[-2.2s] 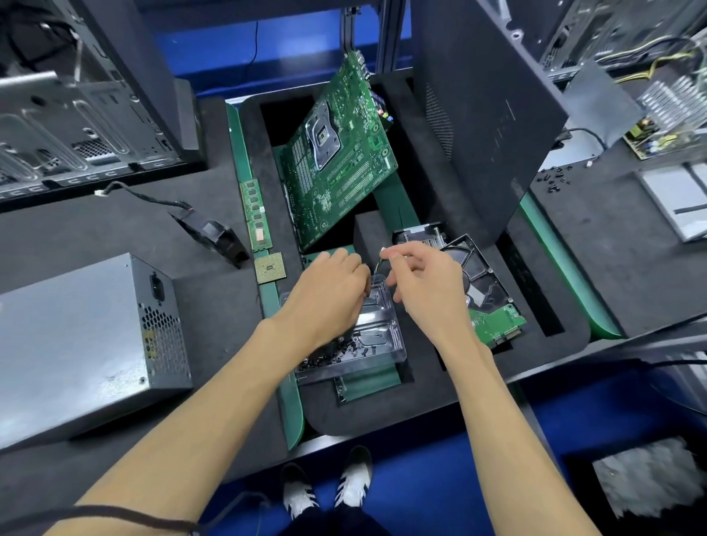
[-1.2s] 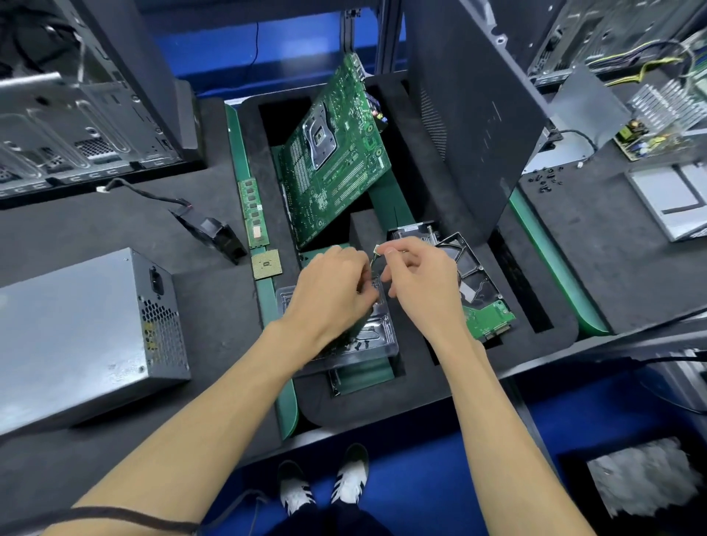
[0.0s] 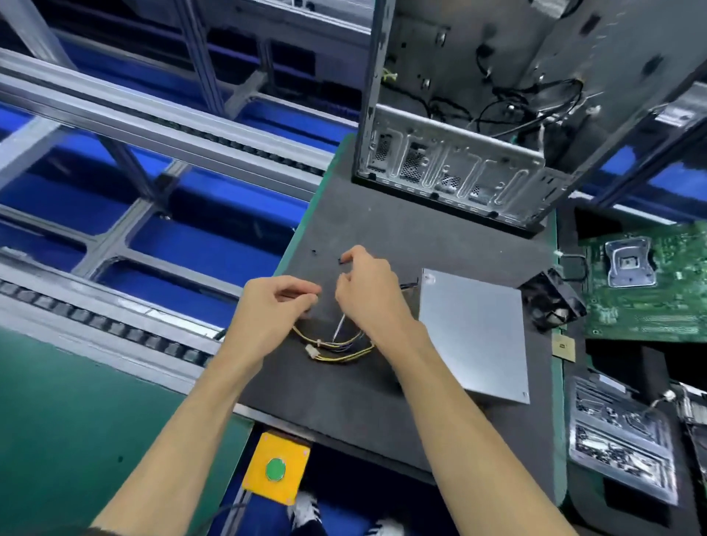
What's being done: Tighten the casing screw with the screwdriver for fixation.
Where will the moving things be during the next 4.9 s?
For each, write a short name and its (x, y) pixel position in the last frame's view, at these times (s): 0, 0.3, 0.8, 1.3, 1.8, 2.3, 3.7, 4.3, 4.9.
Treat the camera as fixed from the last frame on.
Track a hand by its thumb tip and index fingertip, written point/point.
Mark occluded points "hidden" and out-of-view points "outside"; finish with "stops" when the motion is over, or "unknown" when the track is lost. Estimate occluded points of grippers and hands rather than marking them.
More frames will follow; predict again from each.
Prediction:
yellow and black screwdriver: (340, 324) (344, 326) (365, 303) (504, 234) (543, 262) (544, 261) (539, 239) (517, 228) (498, 232)
small black screw: hidden hidden hidden (427, 245) (466, 268) (471, 271) (452, 240) (454, 259) (444, 263)
left hand: (311, 297)/(321, 290) (300, 288)/(308, 281) (318, 272)/(323, 264) (406, 266)/(415, 267) (452, 271)/(463, 271) (463, 276)/(467, 270) (426, 232)/(430, 243) (439, 297)/(434, 269) (436, 290)/(432, 272)
right hand: (344, 275)/(342, 259) (337, 290)/(357, 258) (361, 264)/(387, 226) (524, 238)/(534, 231) (587, 252)/(575, 263) (590, 248)/(575, 264) (604, 223)/(567, 239) (553, 195)/(517, 230) (526, 201)/(499, 237)

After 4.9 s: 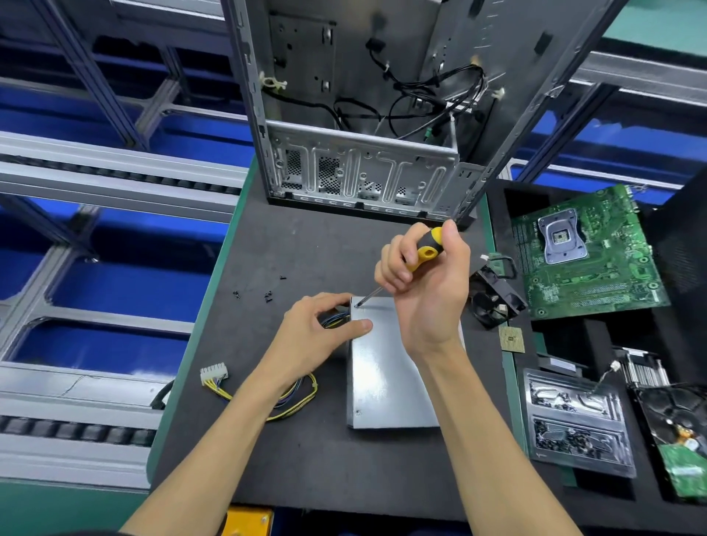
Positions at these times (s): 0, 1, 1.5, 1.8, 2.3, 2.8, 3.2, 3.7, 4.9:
yellow and black screwdriver: (411, 259) (380, 252) (396, 249) (432, 262) (451, 304) (436, 315) (429, 316) (429, 322) (417, 380)
small black screw: (359, 305) (356, 305) (356, 304) (359, 303) (377, 326) (366, 341) (360, 347) (366, 352) (364, 436)
left hand: (368, 320)/(363, 298) (368, 321)/(362, 298) (369, 324)/(359, 298) (376, 339)/(354, 285) (385, 456)/(357, 300) (379, 384)/(351, 287) (378, 375)/(358, 299) (377, 359)/(359, 296) (367, 356)/(360, 297)
right hand: (433, 222)/(412, 265) (386, 214)/(366, 241) (412, 200)/(387, 235) (482, 209)/(463, 239) (496, 270)/(497, 288) (475, 282)/(478, 302) (470, 279)/(472, 301) (470, 281)/(473, 307) (414, 339)/(417, 383)

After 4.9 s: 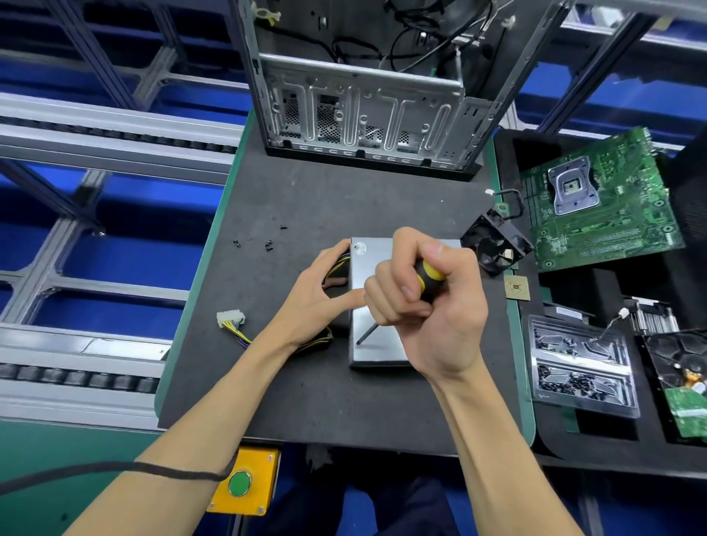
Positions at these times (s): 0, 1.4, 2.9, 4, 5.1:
yellow and black screwdriver: (413, 287) (359, 303) (364, 292) (385, 282) (560, 284)
left hand: (367, 295)/(360, 241) (349, 296)/(361, 293) (351, 304)/(388, 284) (362, 285)/(369, 250) (449, 361)/(446, 313)
right hand: (411, 246)/(413, 289) (349, 256)/(334, 289) (348, 316)/(335, 303) (358, 313)/(354, 308) (525, 298)/(508, 292)

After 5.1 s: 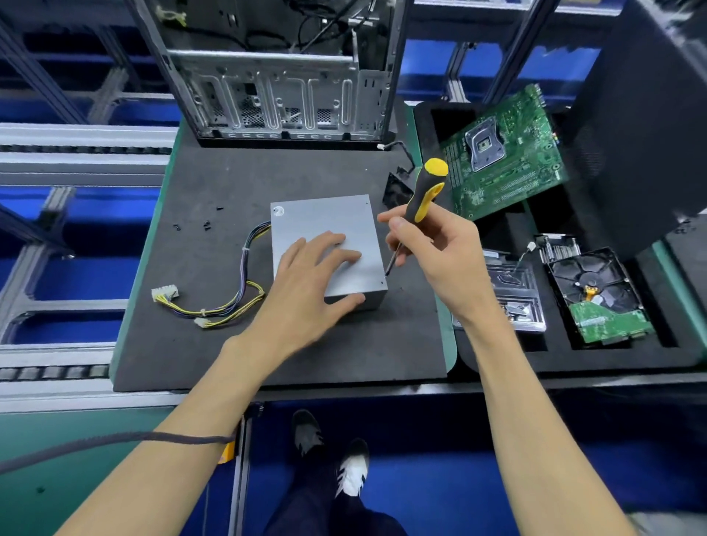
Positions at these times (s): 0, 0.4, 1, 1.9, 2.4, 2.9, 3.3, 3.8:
yellow and black screwdriver: (420, 206) (408, 213) (402, 219) (396, 217) (408, 210) (381, 219) (392, 214) (462, 203)
left hand: (361, 295)/(355, 255) (359, 295)/(356, 254) (357, 297)/(355, 257) (393, 203)/(412, 185) (421, 204)/(419, 188) (373, 214)/(417, 191) (397, 215)/(432, 185) (403, 158)/(419, 168)
right hand: (395, 222)/(383, 220) (384, 231)/(374, 229) (377, 233)/(371, 236) (378, 235)/(383, 234) (378, 237)/(412, 231) (379, 238)/(380, 224) (385, 236)/(394, 229) (440, 181)/(472, 206)

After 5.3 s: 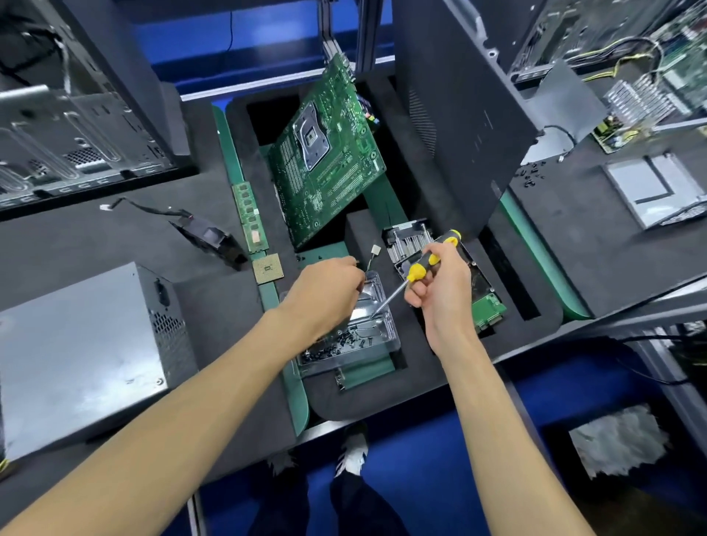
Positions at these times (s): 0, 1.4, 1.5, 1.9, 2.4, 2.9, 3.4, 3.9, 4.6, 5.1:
yellow and black screwdriver: (420, 269) (401, 257) (401, 259) (409, 257) (411, 256) (342, 234) (216, 205) (166, 207) (83, 221) (68, 222)
small black screw: hidden hidden hidden hidden hidden (288, 296) (130, 254) (65, 254) outside outside
left hand: (352, 280)/(356, 286) (359, 281)/(359, 279) (359, 281)/(360, 279) (356, 285)/(355, 283) (358, 282)/(354, 283) (280, 249)/(290, 241) (110, 242)/(123, 237) (32, 263)/(64, 251) outside/(0, 262) outside
right hand: (424, 253)/(433, 265) (406, 239)/(411, 251) (405, 240)/(410, 252) (412, 238)/(420, 250) (417, 238)/(423, 248) (345, 211)/(350, 225) (222, 181)/(229, 193) (181, 185)/(176, 200) (110, 205)/(86, 202) (83, 213)/(83, 208)

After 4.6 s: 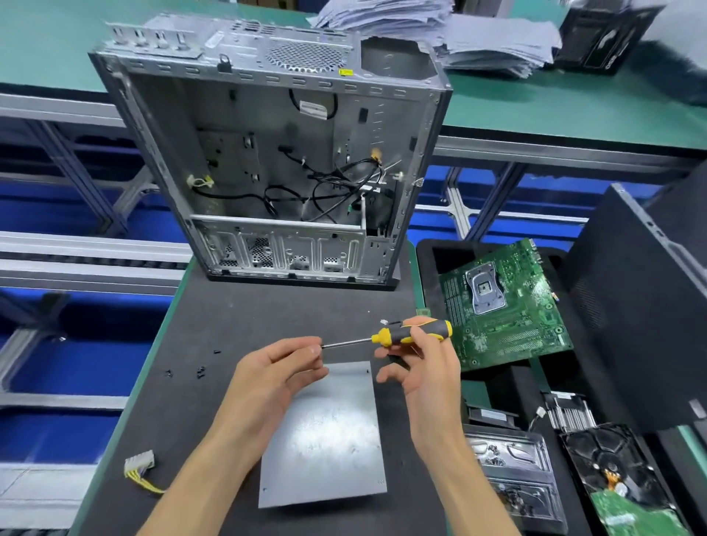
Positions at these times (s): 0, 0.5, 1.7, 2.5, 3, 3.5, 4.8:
yellow and black screwdriver: (391, 336) (390, 337) (413, 325) (405, 332) (374, 321) (381, 323) (392, 317)
small black screw: (323, 347) (320, 337) (345, 337) (366, 363) (364, 364) hidden hidden
left hand: (316, 350)/(322, 343) (313, 343)/(318, 333) (351, 381)/(343, 343) (358, 389)/(350, 359) (359, 385)/(353, 357) (394, 329)/(388, 306) (392, 322)/(412, 298)
right hand: (410, 330)/(404, 327) (410, 338)/(398, 329) (431, 323)/(422, 319) (404, 329)/(406, 332) (355, 322)/(377, 331) (346, 331)/(378, 324) (371, 341)/(377, 327)

